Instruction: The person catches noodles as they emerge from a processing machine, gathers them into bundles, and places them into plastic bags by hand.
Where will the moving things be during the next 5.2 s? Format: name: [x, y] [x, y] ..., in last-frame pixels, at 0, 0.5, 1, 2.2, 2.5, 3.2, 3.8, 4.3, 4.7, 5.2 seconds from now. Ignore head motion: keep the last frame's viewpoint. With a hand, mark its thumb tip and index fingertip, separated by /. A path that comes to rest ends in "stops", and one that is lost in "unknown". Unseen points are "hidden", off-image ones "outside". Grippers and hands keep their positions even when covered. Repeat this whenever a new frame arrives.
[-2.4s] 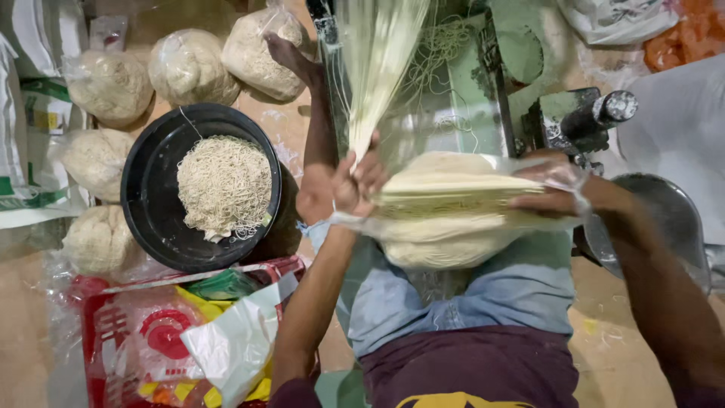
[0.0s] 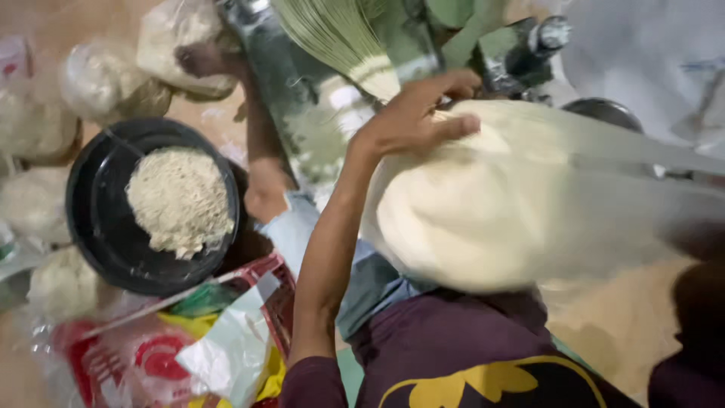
clear plastic bag of noodles: [481, 204] [588, 177] [661, 158] [627, 145] stops
bundle of long noodle strands: [357, 51] [394, 152] [420, 142] [415, 126] [417, 128] [420, 129] [420, 123] [412, 122] [414, 118] [447, 123]
left hand: [480, 133]/[479, 83] [517, 300]/[528, 271] [546, 284]/[550, 254] [543, 223]/[532, 209] [542, 226]/[532, 213] [544, 225]/[535, 216] [544, 224]/[536, 213] [547, 201]/[558, 195] [573, 206]/[551, 202] [623, 236]/[570, 225]

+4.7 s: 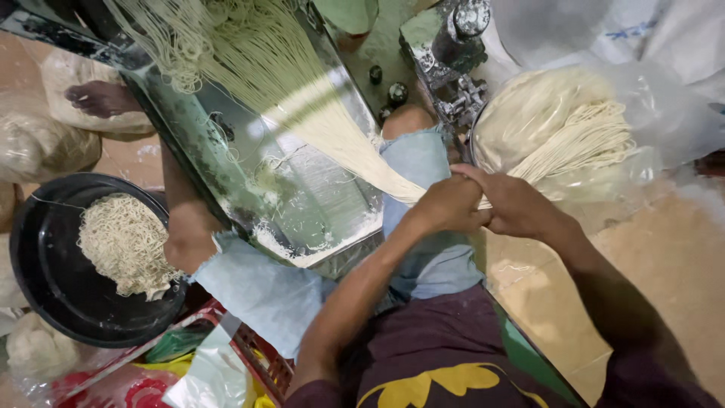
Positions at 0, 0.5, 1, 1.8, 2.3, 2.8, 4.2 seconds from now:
clear plastic bag of noodles: [553, 134] [553, 134] [553, 134] [577, 152] [578, 150] [551, 162] [299, 251]
bundle of long noodle strands: [334, 136] [349, 154] [313, 123] [280, 95] stops
left hand: [491, 220]/[474, 215] [497, 294]/[459, 273] [322, 191]/[281, 221] [580, 64]/[593, 69] [566, 74]/[582, 69] [655, 69]/[666, 68] outside
right hand: [493, 221]/[453, 174] [484, 297]/[501, 263] [662, 219]/[686, 219] outside [676, 233]/[664, 230] [569, 127]/[574, 127] [432, 191]/[408, 181]

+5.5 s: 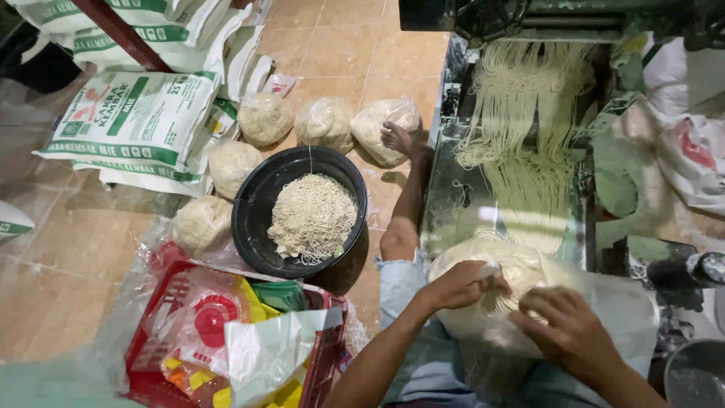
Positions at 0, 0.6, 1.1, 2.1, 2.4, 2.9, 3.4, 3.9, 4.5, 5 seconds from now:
clear plastic bag of noodles: [498, 292] [504, 292] [519, 290] [513, 298] [519, 288] [523, 289] [528, 293] [518, 287] [520, 289] [512, 288]
left hand: [491, 288]/[509, 297] [517, 309]/[518, 297] [517, 295]/[519, 291] [477, 285]/[484, 292] [469, 258]/[474, 272] [466, 257]/[472, 270] [483, 255]/[492, 270] [496, 270]/[501, 289] [515, 284]/[514, 301] [512, 288]/[517, 292]
right hand: [523, 334]/[514, 322] [513, 277]/[520, 268] [570, 295]/[579, 295] [518, 277]/[527, 272] [513, 295]/[521, 294] [482, 311]/[480, 307] [620, 387]/[637, 399] [511, 340]/[512, 328] [599, 325]/[639, 329] [540, 311]/[529, 279]

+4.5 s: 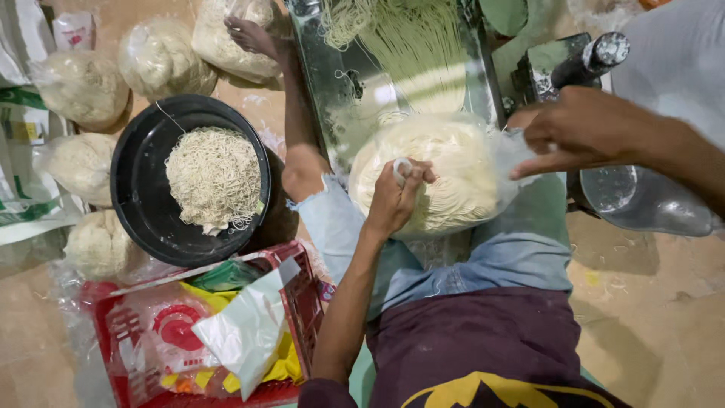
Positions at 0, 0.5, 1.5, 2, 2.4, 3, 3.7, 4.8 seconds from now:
clear plastic bag of noodles: [431, 176] [424, 177] [416, 181] [428, 180] [423, 180] [419, 177] [421, 187] [421, 177]
left hand: [423, 173]/[430, 188] [423, 177]/[431, 176] [433, 186]/[429, 179] [430, 176]/[420, 155] [420, 168]/[424, 172] [426, 186]/[432, 181] [407, 187]/[405, 167] [429, 177]/[416, 166]
right hand: [513, 180]/[551, 165] [455, 192]/[433, 164] [428, 159]/[415, 161] [438, 164]/[439, 161] [425, 177]/[431, 166] [435, 173]/[445, 190] [457, 171]/[448, 179] [436, 170]/[439, 160]

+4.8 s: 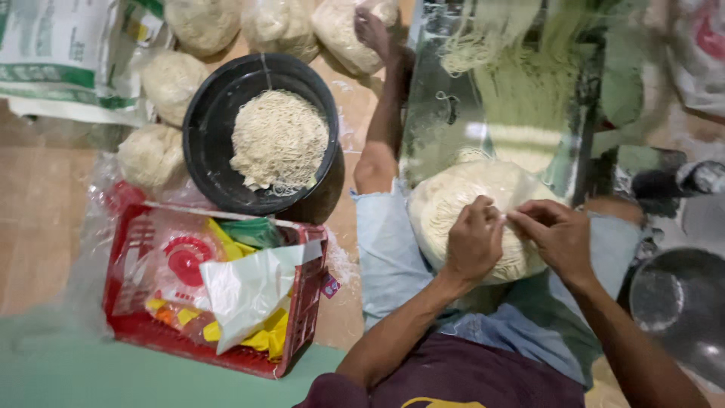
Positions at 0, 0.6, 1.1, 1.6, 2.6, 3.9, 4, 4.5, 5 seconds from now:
clear plastic bag of noodles: [485, 221] [485, 221] [481, 221] [480, 222] [200, 25] [212, 28] stops
bundle of long noodle strands: [523, 113] [523, 113] [523, 113] [523, 113] [523, 113] [500, 57] [479, 81] [485, 168] [476, 174]
left hand: [503, 225]/[496, 210] [498, 233]/[502, 230] [497, 233]/[496, 239] [442, 277]/[443, 278] [176, 79]/[223, 59] [328, 204]/[324, 196] [349, 200]/[344, 190] [446, 179]/[447, 172] [432, 176]/[436, 168]
right hand: [511, 221]/[518, 213] [510, 225]/[504, 233] [496, 203]/[505, 188] [473, 243]/[477, 221] [176, 22]/[166, 10] [483, 102]/[496, 106] [463, 128]/[478, 136] [498, 189]/[504, 169] [463, 228]/[472, 184]

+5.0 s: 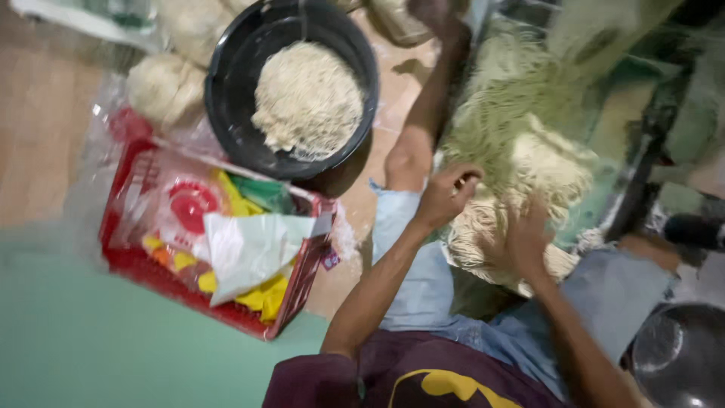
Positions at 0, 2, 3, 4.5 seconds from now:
bundle of long noodle strands: [521, 193] [494, 240] stops
empty translucent plastic bag: [252, 249] [250, 217] [352, 188] [462, 182]
empty translucent plastic bag: hidden [135, 270] [228, 270] [255, 286]
left hand: [473, 185]/[480, 178] [152, 288]/[142, 279] [279, 236]/[278, 229] [529, 261]/[515, 239]
right hand: [488, 241]/[509, 198] [309, 211]/[317, 222] [369, 225]/[360, 229] [508, 264]/[530, 262]

